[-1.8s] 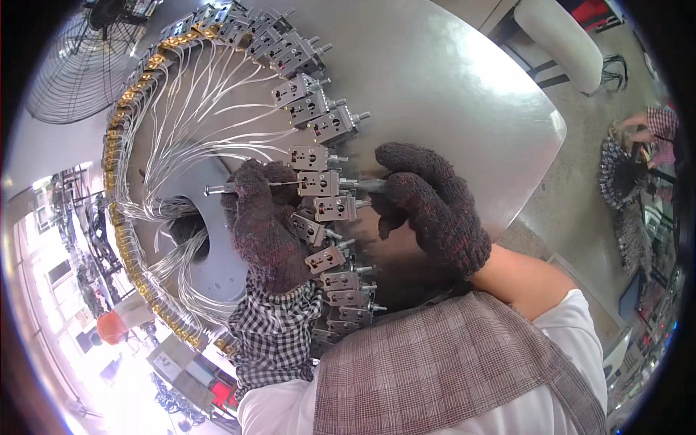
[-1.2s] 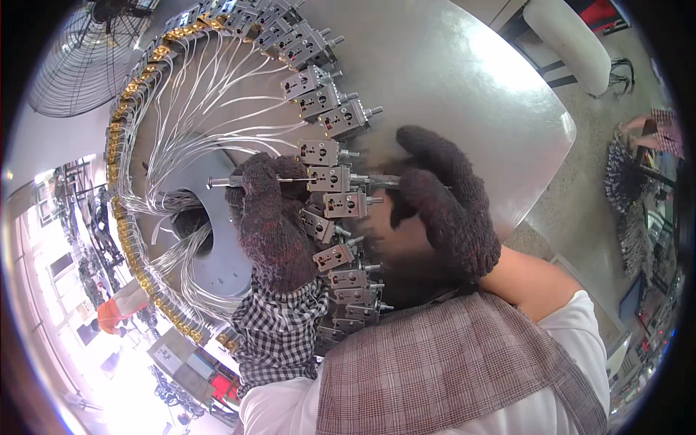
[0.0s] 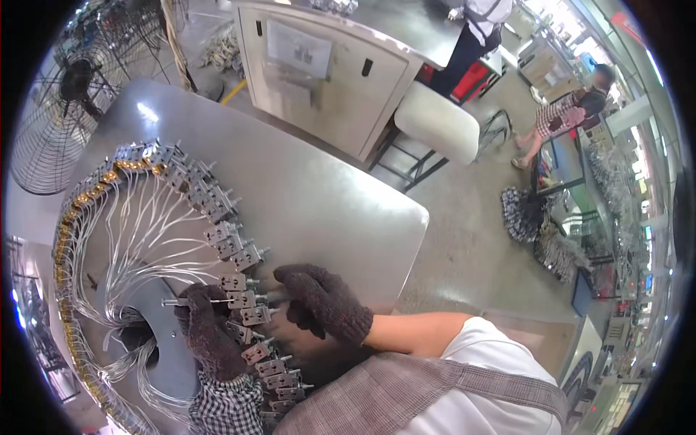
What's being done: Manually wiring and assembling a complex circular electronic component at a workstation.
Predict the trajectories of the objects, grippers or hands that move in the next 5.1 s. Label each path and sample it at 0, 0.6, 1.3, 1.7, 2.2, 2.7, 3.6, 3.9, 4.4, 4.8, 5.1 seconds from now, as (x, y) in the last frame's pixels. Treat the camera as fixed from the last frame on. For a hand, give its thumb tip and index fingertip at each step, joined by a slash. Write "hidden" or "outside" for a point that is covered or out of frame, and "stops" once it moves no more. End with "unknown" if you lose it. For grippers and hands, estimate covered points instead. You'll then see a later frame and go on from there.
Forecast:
slim metal screwdriver with flat end cap: (185, 302) (189, 295) (185, 293) (190, 302) (182, 297) (183, 302) (190, 321) stops
small grey-handled screwdriver: (277, 297) (281, 291) (286, 289) (285, 297) (286, 290) (289, 295) (301, 307) (305, 311) (299, 308) stops
left hand: (191, 293)/(202, 291) (200, 292)/(204, 285) (198, 287)/(204, 281) (201, 295)/(208, 289) (193, 290)/(204, 286) (195, 295)/(203, 287) (204, 318)/(212, 307) (204, 319)/(213, 308) (199, 322)/(221, 311) (204, 321)/(207, 306) (205, 321)/(210, 308)
right hand: (292, 286)/(284, 277) (295, 274)/(288, 269) (301, 273)/(293, 269) (298, 278)/(288, 282) (299, 273)/(290, 269) (304, 286)/(294, 270) unknown

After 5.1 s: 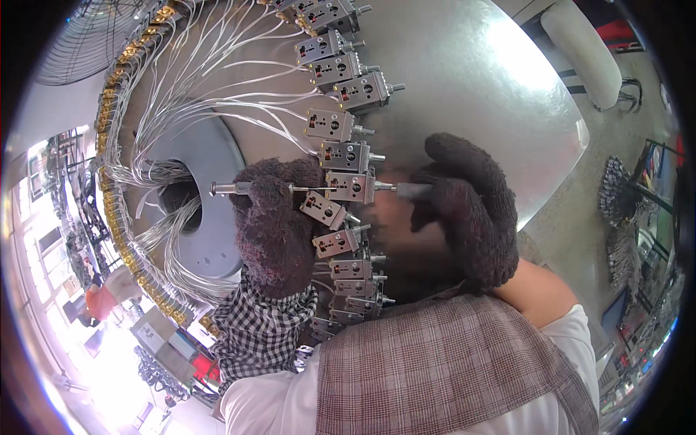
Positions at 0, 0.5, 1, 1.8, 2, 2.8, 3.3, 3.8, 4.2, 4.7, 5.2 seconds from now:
slim metal screwdriver with flat end cap: (244, 188) (243, 185) (249, 191) (246, 192) (247, 189) (248, 187) (239, 190) (244, 195) (270, 206) (285, 206) (281, 180)
small grey-handled screwdriver: (414, 190) (411, 190) (411, 190) (410, 192) (410, 192) (413, 190) (435, 183) (392, 160) (382, 185) (340, 169) (324, 208)
metal thermostat block: (350, 187) (348, 187) (351, 189) (346, 188) (347, 189) (349, 187) (352, 186) (357, 171) (320, 58) stops
metal thermostat block: (323, 210) (323, 210) (323, 210) (323, 210) (323, 210) (323, 210) (323, 210) (336, 198) (359, 219) hidden hidden
left hand: (265, 186)/(277, 166) (267, 184)/(272, 159) (271, 193)/(279, 168) (266, 184)/(283, 171) (260, 183)/(285, 169) (270, 185)/(277, 165) (248, 193)/(285, 160) (257, 189)/(280, 170) (276, 201)/(308, 195) (311, 201)/(338, 188) (306, 186)/(332, 170)
right hand: (451, 186)/(435, 148) (425, 208)/(427, 164) (419, 217)/(427, 162) (440, 190)/(427, 156) (440, 188)/(426, 152) (429, 203)/(433, 155) (446, 207)/(447, 161) (407, 191)/(408, 132) (395, 220)/(398, 171) (363, 215)/(349, 169) (368, 243)/(327, 226)

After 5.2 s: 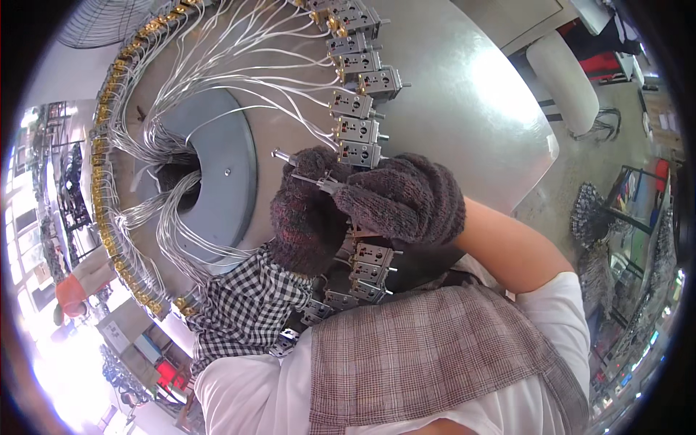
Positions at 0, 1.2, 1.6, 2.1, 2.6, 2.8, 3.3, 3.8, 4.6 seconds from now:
slim metal screwdriver with flat end cap: (291, 160) (286, 77) (274, 88) (267, 84) (266, 85) (268, 84) (268, 81) (267, 83) (266, 76)
small grey-handled screwdriver: (329, 186) (428, 74) (425, 80) (431, 86) (417, 95) (418, 92) (419, 83) (420, 84) (415, 78)
circular fixture of wired thermostats: (212, 152) (203, 140) (194, 139) (210, 122) stops
metal thermostat block: hidden (371, 77) (361, 90) (366, 88) (363, 89) (363, 88) (364, 86) (364, 89) (362, 81)
left hand: (315, 166)/(336, 158) (305, 63)/(337, 69) (299, 74)/(318, 74) (284, 76)/(299, 68) (285, 80)/(302, 70) (286, 78)/(302, 71) (292, 72)/(303, 67) (294, 75)/(302, 72) (283, 70)/(313, 65)
right hand: (364, 225)/(335, 199) (450, 90)/(440, 71) (450, 92)/(440, 76) (458, 76)/(440, 77) (444, 79)/(428, 83) (446, 78)/(428, 80) (446, 67)/(429, 59) (448, 67)/(433, 58) (438, 69)/(424, 46)

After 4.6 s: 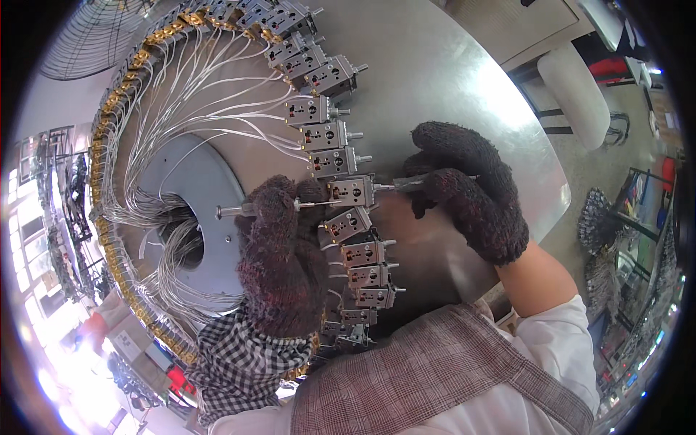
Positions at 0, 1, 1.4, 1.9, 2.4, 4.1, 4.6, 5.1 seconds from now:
slim metal screwdriver with flat end cap: (248, 210) (251, 200) (250, 193) (257, 188) (255, 189) (257, 183) (254, 192) (253, 193)
metal thermostat block: (351, 192) (351, 189) (350, 187) (352, 186) (353, 184) (352, 178) stops
left hand: (264, 200)/(296, 186) (271, 193)/(282, 175) (263, 188)/(285, 169) (275, 180)/(291, 166) (270, 184)/(291, 168) (283, 173)/(293, 161) (271, 184)/(285, 168) (268, 185)/(286, 168)
right hand: (438, 175)/(424, 134) (441, 165)/(428, 135) (432, 167)/(417, 149) (438, 149)/(414, 148) (442, 159)/(426, 144) (431, 175)/(420, 145) (438, 149)/(419, 140) (436, 160)/(427, 120)

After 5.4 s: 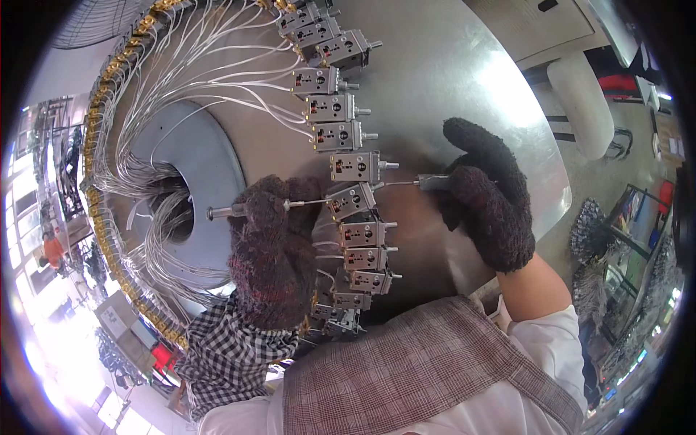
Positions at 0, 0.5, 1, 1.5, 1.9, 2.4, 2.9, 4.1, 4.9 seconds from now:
slim metal screwdriver with flat end cap: (239, 210) (252, 203) (264, 188) (250, 219) (250, 223) (265, 227) (265, 232) stops
small grey-handled screwdriver: (434, 182) (375, 188) (396, 183) (430, 194) (423, 194) (425, 193) (422, 196) (419, 195) (417, 191)
metal thermostat block: (350, 201) (360, 203) (372, 204) (357, 203) (357, 203) (362, 206) (358, 209) (352, 207) (352, 207)
left hand: (265, 205)/(302, 180) (265, 200)/(291, 178) (286, 190)/(316, 172) (272, 222)/(281, 195) (275, 216)/(314, 193) (288, 222)/(336, 195) (273, 235)/(304, 202) (278, 232)/(296, 208) (278, 225)/(289, 207)
right hand: (461, 175)/(452, 130) (390, 217)/(387, 160) (423, 206)/(428, 143) (461, 189)/(448, 147) (453, 190)/(436, 145) (454, 192)/(437, 148) (452, 193)/(432, 153) (448, 178)/(423, 154) (444, 170)/(423, 152)

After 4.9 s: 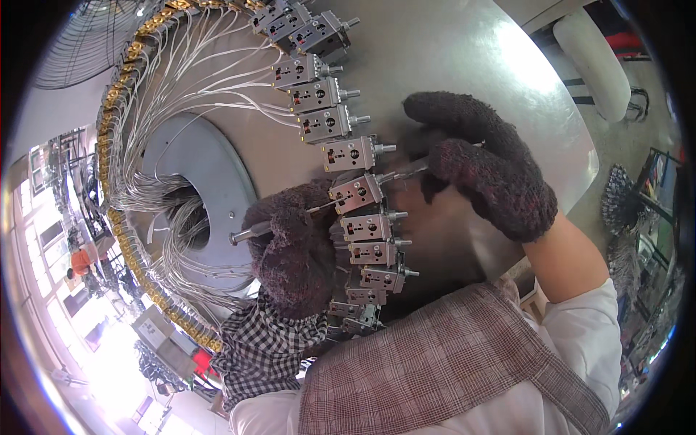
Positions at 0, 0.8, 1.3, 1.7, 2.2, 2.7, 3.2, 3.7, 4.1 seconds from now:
slim metal screwdriver with flat end cap: (261, 228) (258, 227) (256, 228) (261, 228) (256, 230) (262, 246) (276, 244) stops
small grey-handled screwdriver: (411, 169) (413, 170) (414, 170) (415, 170) (417, 172) (449, 206) (440, 215) (444, 213) (439, 216)
left hand: (276, 220)/(287, 200) (265, 225)/(305, 202) (279, 223)/(306, 201) (281, 219)/(305, 199) (274, 239)/(301, 207) (274, 244)/(287, 224) (302, 252)/(315, 226) (296, 254)/(306, 226) (303, 235)/(309, 214)
right hand: (436, 141)/(414, 126) (446, 130)/(420, 121) (440, 133)/(420, 120) (441, 126)/(418, 130) (443, 144)/(422, 128) (481, 199)/(467, 154) (472, 209)/(463, 165) (477, 206)/(463, 163) (477, 207)/(458, 169)

